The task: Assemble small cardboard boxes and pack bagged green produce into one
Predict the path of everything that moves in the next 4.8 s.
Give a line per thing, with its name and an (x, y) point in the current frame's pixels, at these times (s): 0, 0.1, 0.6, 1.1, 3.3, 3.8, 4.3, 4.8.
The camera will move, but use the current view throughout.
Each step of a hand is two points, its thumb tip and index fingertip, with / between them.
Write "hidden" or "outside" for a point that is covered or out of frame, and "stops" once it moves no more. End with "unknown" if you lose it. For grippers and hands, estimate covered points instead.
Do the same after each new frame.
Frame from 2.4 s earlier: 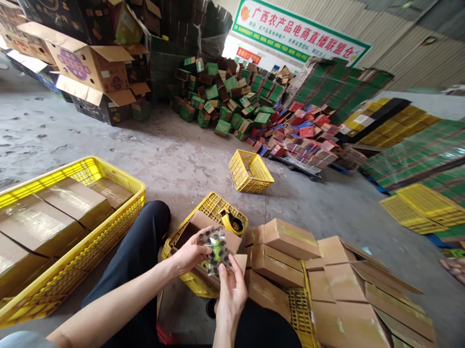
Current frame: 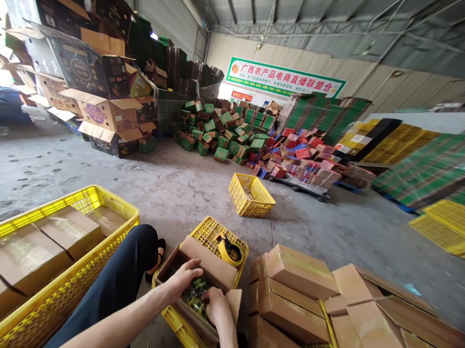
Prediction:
yellow-green fruit in black-dotted plastic bag: (198, 289) (198, 287) (215, 280) (216, 271) (221, 268) (222, 274) (220, 276) (218, 280)
left hand: (204, 272)/(202, 262) (204, 270)/(201, 261) (207, 260)/(209, 260) (210, 256)/(211, 260) (218, 274)/(219, 261) (214, 268)/(215, 266) (218, 282)/(216, 259) (213, 263)/(213, 268)
right hand: (214, 305)/(203, 298) (214, 302)/(202, 297) (228, 281)/(226, 278) (218, 281)/(224, 261) unknown

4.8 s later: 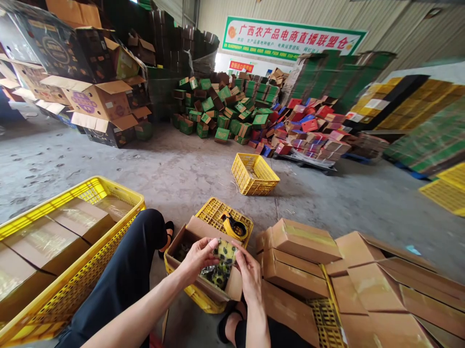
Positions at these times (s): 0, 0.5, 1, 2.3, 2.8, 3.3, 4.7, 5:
yellow-green fruit in black-dotted plastic bag: (225, 254) (225, 254) (220, 250) (205, 261) hidden hidden hidden hidden
green fruit in black-dotted plastic bag: hidden hidden hidden hidden (206, 262) (220, 248) (225, 248) (225, 248)
left hand: (218, 239)/(219, 244) (220, 244)/(222, 246) (213, 235)/(215, 243) (205, 237)/(202, 230) (204, 243)/(204, 237) (214, 247)/(217, 239) (214, 241)/(215, 246) (214, 240)/(212, 246)

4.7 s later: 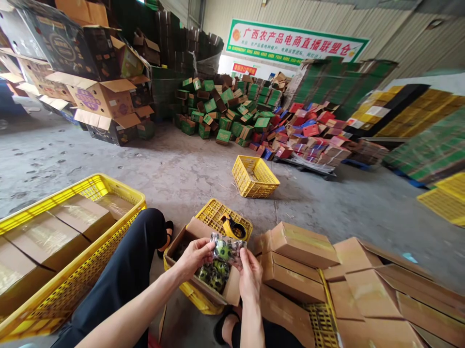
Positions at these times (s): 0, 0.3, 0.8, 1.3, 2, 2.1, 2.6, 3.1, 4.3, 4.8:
green fruit in black-dotted plastic bag: (226, 249) (225, 250) (225, 249) (222, 246) (225, 239) (225, 239) (222, 239) (215, 243) (216, 245) (220, 243)
left hand: (216, 243)/(216, 247) (215, 241)/(213, 247) (215, 241)/(210, 247) (208, 232)/(208, 240) (215, 226)/(216, 232) (217, 225)/(218, 228) (211, 221)/(216, 226) (212, 228)/(213, 235) (215, 241)/(212, 233) (216, 244)/(221, 238)
right hand: (242, 248)/(236, 245) (240, 249)/(236, 245) (240, 248)/(236, 244) (237, 246)/(236, 245) (240, 239)/(237, 240) (239, 240)/(241, 237) (223, 244)/(227, 238) (222, 247)/(231, 236) (231, 243)/(227, 240) (231, 242)/(229, 246)

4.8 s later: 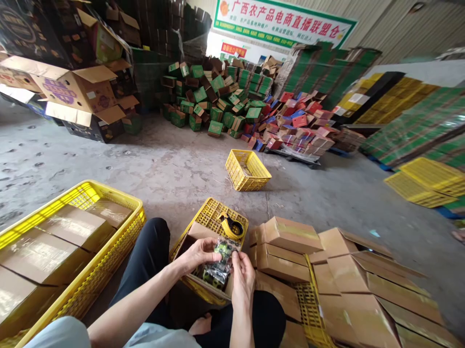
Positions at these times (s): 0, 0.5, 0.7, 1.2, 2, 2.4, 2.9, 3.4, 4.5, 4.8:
green fruit in black-dotted plastic bag: (224, 252) (222, 254) (222, 254) (220, 247) (195, 249) (194, 255) hidden hidden hidden hidden
green fruit in black-dotted plastic bag: hidden hidden hidden hidden hidden hidden (205, 263) (218, 254) (225, 255) (224, 247)
left hand: (221, 258)/(224, 248) (220, 262)/(223, 244) (217, 251)/(218, 237) (215, 241)/(214, 235) (199, 242)/(199, 235) (203, 242)/(203, 239) (210, 248)/(210, 245) unknown
right hand: (235, 252)/(231, 252) (233, 253)/(231, 250) (236, 255)/(234, 254) (227, 264)/(223, 264) (195, 273)/(197, 269) (199, 274)/(201, 269) (209, 270)/(204, 262) (228, 253)/(224, 248) (235, 256)/(231, 253) (234, 256)/(231, 251)

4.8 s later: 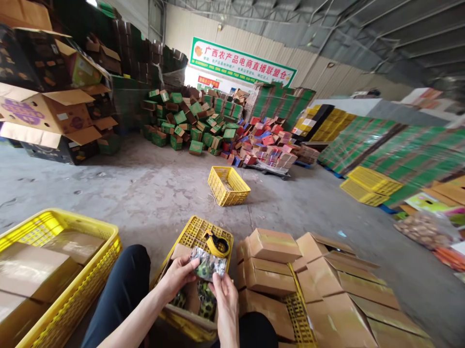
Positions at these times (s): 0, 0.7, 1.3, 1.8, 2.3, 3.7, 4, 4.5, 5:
green fruit in black-dotted plastic bag: (207, 265) (210, 265) (208, 267) (212, 269) (205, 261) (211, 265) (207, 270) (205, 274) (206, 267)
left hand: (200, 259)/(202, 262) (195, 248)/(204, 255) (201, 265)/(201, 239) (206, 263)/(213, 255) (196, 247)/(199, 255) (199, 257)/(202, 244) (198, 256)/(201, 265) (206, 265)/(205, 267) (197, 250)/(202, 259)
right hand: (217, 272)/(214, 268) (221, 272)/(219, 266) (233, 271)/(231, 258) (224, 272)/(221, 260) (221, 267)/(217, 262) (219, 270)/(227, 259) (222, 270)/(231, 256) (219, 267)/(216, 261) (225, 265)/(225, 254)

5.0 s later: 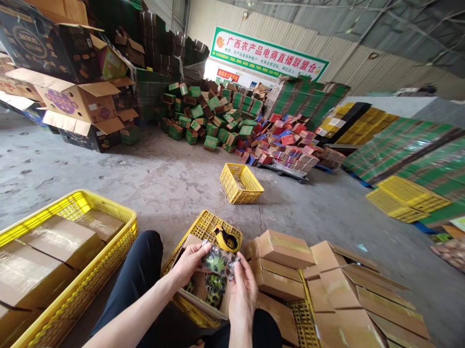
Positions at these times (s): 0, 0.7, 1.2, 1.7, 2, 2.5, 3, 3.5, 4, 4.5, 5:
green fruit in black-dotted plastic bag: hidden hidden hidden (212, 287) (212, 289) (209, 280) (215, 259) (219, 259) (219, 261) stops
left hand: (212, 244)/(215, 253) (211, 249)/(212, 245) (211, 262)/(210, 238) unknown
right hand: (238, 262)/(238, 252) (229, 271)/(225, 271) (229, 266)/(232, 258) (221, 273)/(219, 271) (213, 270)/(214, 269) (215, 273)/(213, 275) (224, 274)/(222, 272) (234, 266)/(235, 259) (233, 267)/(234, 265) (238, 267)/(237, 266) (237, 267)/(238, 267)

